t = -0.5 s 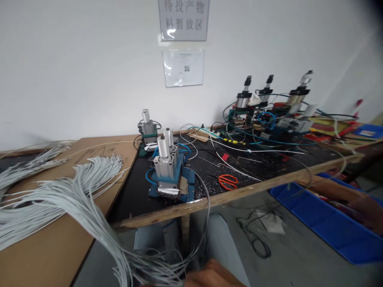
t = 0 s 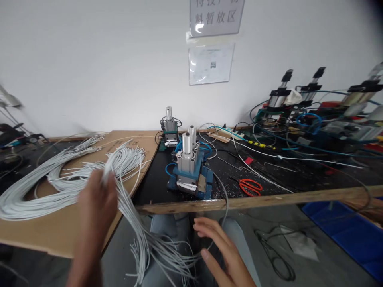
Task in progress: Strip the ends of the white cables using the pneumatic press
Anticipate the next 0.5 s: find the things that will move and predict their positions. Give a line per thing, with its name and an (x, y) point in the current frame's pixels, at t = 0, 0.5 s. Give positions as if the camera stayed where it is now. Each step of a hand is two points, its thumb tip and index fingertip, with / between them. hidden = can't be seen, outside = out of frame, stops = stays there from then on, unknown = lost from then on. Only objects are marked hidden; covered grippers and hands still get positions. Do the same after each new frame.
right hand: (204, 247)/(193, 227) (192, 285)/(186, 258)

